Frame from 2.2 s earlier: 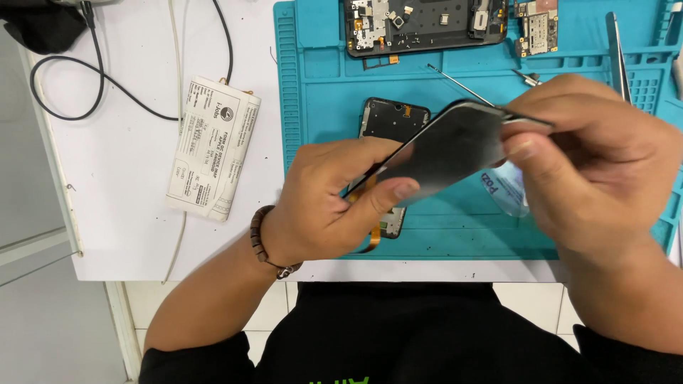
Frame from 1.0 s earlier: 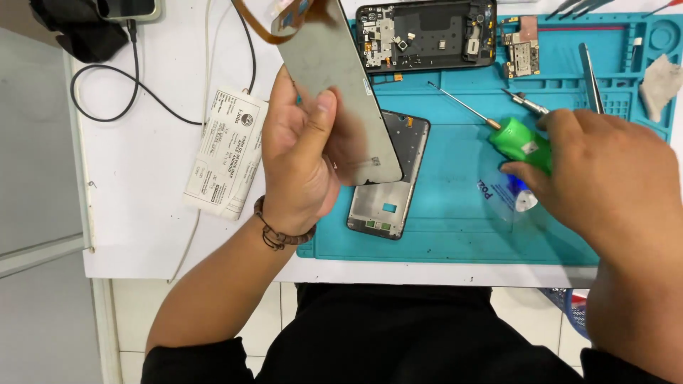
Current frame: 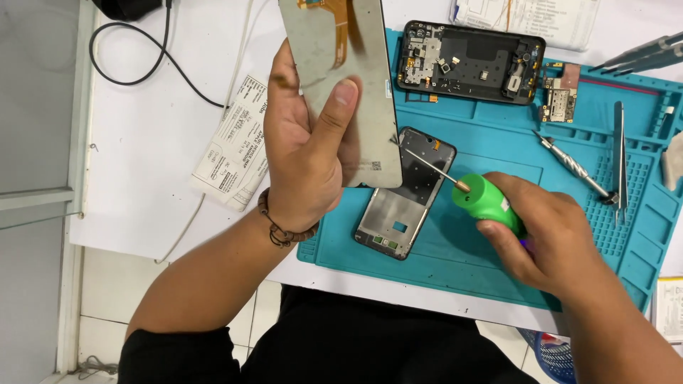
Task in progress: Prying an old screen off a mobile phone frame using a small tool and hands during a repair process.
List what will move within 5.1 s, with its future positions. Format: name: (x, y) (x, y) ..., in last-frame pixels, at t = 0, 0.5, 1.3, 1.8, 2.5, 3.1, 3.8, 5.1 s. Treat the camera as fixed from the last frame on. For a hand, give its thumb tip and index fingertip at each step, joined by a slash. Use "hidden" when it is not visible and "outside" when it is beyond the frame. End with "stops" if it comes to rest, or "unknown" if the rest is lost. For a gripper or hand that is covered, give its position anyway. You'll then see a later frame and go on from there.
phone screen with orange flex cable: (347, 85) (348, 95) (336, 95) (348, 100) (295, 69) (294, 78) (310, 87) (293, 90)
green rotary glue remover tool: (486, 203) (480, 203) (466, 204) (467, 202) (458, 217) stops
left hand: (346, 87)/(318, 32) (348, 92)/(319, 35) (339, 101)/(312, 49) (349, 105)/(324, 53) (289, 65)/(257, 16) (285, 67)/(273, 23) (301, 71)/(285, 28) (281, 79)/(251, 37)
right hand: (483, 224)/(482, 184) (478, 221)/(479, 183) (467, 226)/(464, 187) (467, 225)/(464, 185) (459, 239)/(451, 200) (453, 243)/(445, 202) (459, 242)/(452, 200) (461, 242)/(448, 202)

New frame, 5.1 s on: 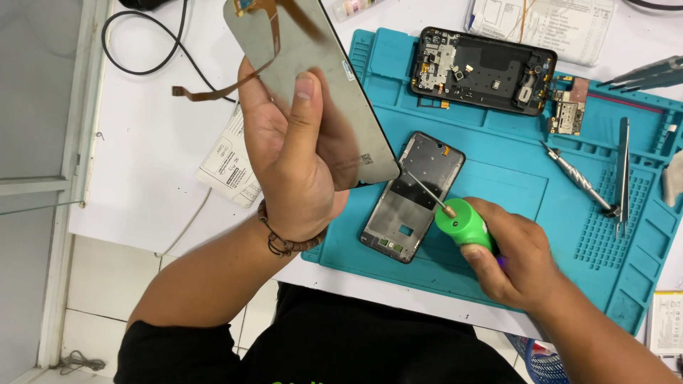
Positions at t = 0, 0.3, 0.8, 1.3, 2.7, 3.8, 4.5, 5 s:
phone screen with orange flex cable: (316, 87) (301, 84) (307, 88) (363, 103) (432, 167) (468, 201) (503, 131) (394, 85)
green rotary glue remover tool: (464, 226) (462, 226) (468, 223) (472, 220) (521, 208) (572, 197) (625, 183) (513, 203)
left hand: (306, 76)/(277, 32) (291, 84)/(248, 34) (302, 92)/(264, 46) (374, 120)/(343, 70) (425, 179)/(420, 124) (448, 218)/(475, 181) (410, 162)/(440, 102) (383, 112)/(370, 55)
right hand: (469, 247)/(457, 207) (467, 247)/(455, 208) (473, 246)/(459, 205) (479, 244)/(467, 203) (526, 231)/(508, 190) (563, 223)/(543, 174) (558, 186)/(589, 164) (510, 225)/(490, 199)

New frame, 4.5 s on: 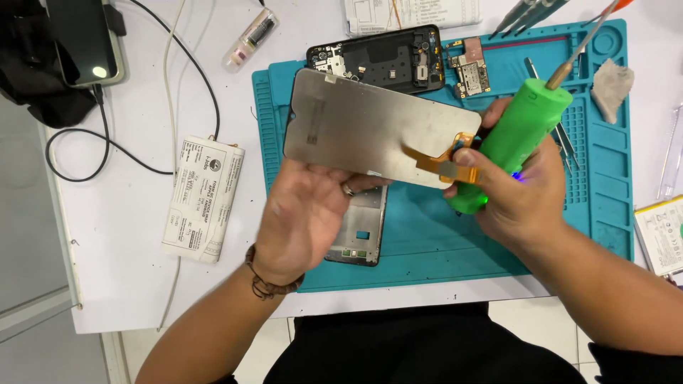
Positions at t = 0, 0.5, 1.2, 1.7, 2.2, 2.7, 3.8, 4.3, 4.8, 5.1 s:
phone screen with orange flex cable: (382, 128) (278, 121) (247, 123) (244, 123) (235, 125) (232, 129) (234, 132) (259, 139) (290, 149) (314, 161)
green rotary glue remover tool: (518, 133) (427, 186) (425, 193) (422, 205) (423, 206) (420, 207) (419, 208) (422, 202) (428, 196) (432, 190)
left hand: (290, 192)/(322, 121) (269, 150)/(250, 102) (229, 150)/(223, 100) (223, 148)/(215, 97) (217, 150)/(208, 100) (216, 150)/(208, 103) (224, 159)/(223, 114) (250, 170)/(247, 112) (273, 183)/(277, 122) (294, 192)/(299, 136)
right hand: (459, 157)/(484, 126) (426, 209)/(412, 187) (427, 217)/(412, 178) (428, 230)/(412, 185) (429, 232)/(411, 190) (426, 231)/(407, 193) (427, 231)/(407, 194) (428, 225)/(411, 187) (432, 220)/(417, 179) (436, 214)/(421, 175)

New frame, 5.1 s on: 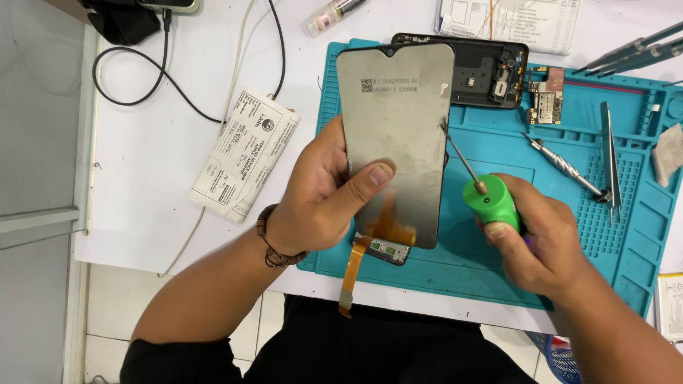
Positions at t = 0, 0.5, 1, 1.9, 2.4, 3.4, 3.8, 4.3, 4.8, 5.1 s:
phone screen with orange flex cable: (395, 144) (414, 165) (416, 161) (339, 174) stops
green rotary glue remover tool: (492, 204) (503, 196) (535, 177) (547, 192) (539, 180) (589, 179) (631, 170) outside outside outside
black and silver phone midframe: (390, 251) (390, 251) (390, 251) (390, 251) (390, 251) (457, 212) (482, 202) (474, 220) stops
left hand: (381, 169)/(391, 114) (394, 184)/(407, 148) (393, 179)/(407, 151) (334, 183)/(317, 150) (355, 184)/(355, 163) (459, 207)/(449, 182) (480, 183)/(476, 157) (472, 211)/(467, 186) (475, 215)/(471, 183) (472, 210)/(470, 181)
right hand: (494, 228)/(480, 187) (506, 219)/(488, 185) (541, 191)/(513, 161) (540, 203)/(546, 173) (526, 196)/(536, 158) (571, 197)/(590, 156) (612, 189)/(634, 150) unknown

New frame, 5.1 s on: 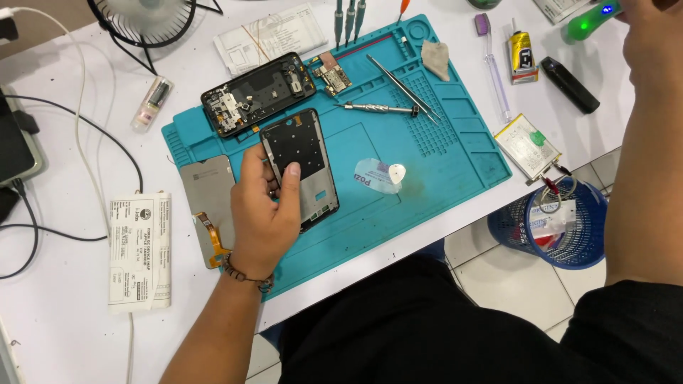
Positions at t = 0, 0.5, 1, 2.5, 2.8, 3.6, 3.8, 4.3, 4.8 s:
black and silver phone midframe: (300, 171) (301, 170) (303, 176) (298, 181) (300, 183) (310, 185) stops
small orange screwdriver: (403, 6) (403, 6) hidden hidden (392, 214) (387, 224) (386, 223) (380, 217) (377, 218)
left hand: (292, 166)/(283, 149) (297, 168)/(280, 149) (301, 170)/(270, 148) (303, 172)/(261, 140) (311, 174)/(263, 150) (317, 174)/(272, 147) (316, 174)/(271, 150) stops
right hand: outside outside/(618, 9) (520, 48)/(541, 4) (417, 101)/(417, 102) (375, 211)/(381, 203) (377, 218)/(379, 216) (380, 220)/(382, 218) (383, 220)/(381, 219) (379, 227)/(376, 220)

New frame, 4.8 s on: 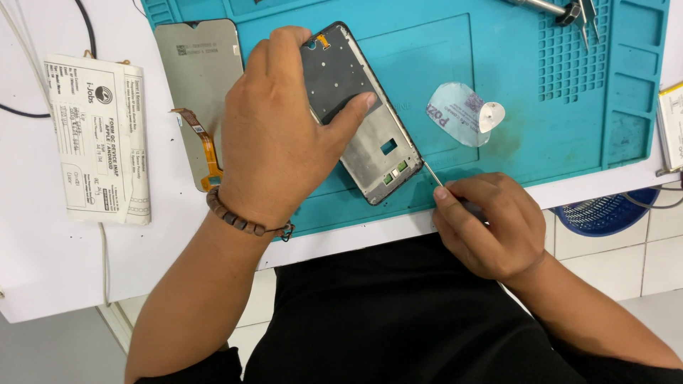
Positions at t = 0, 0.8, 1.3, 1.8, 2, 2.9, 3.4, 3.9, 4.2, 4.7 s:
small orange screwdriver: (450, 196) (445, 193) (444, 192) (439, 180) (441, 187) (432, 171) (439, 178) (429, 164) (421, 159) (466, 165)
left hand: (369, 96)/(307, 43) (369, 100)/(305, 45) (369, 101)/(305, 45) (370, 101)/(307, 47) (370, 102)/(305, 47) (371, 102)/(306, 50) (371, 102)/(306, 50) (371, 101)/(306, 50) (370, 103)/(306, 53) (378, 93)/(314, 21)
right hand: (441, 198)/(441, 191) (440, 188)/(439, 188) (439, 187)/(438, 188) (438, 177)/(436, 183) (441, 182)/(438, 187) (431, 171)/(433, 181) (435, 172)/(437, 184) (426, 165)/(433, 175) (418, 161)/(427, 174) (439, 144)/(445, 145)

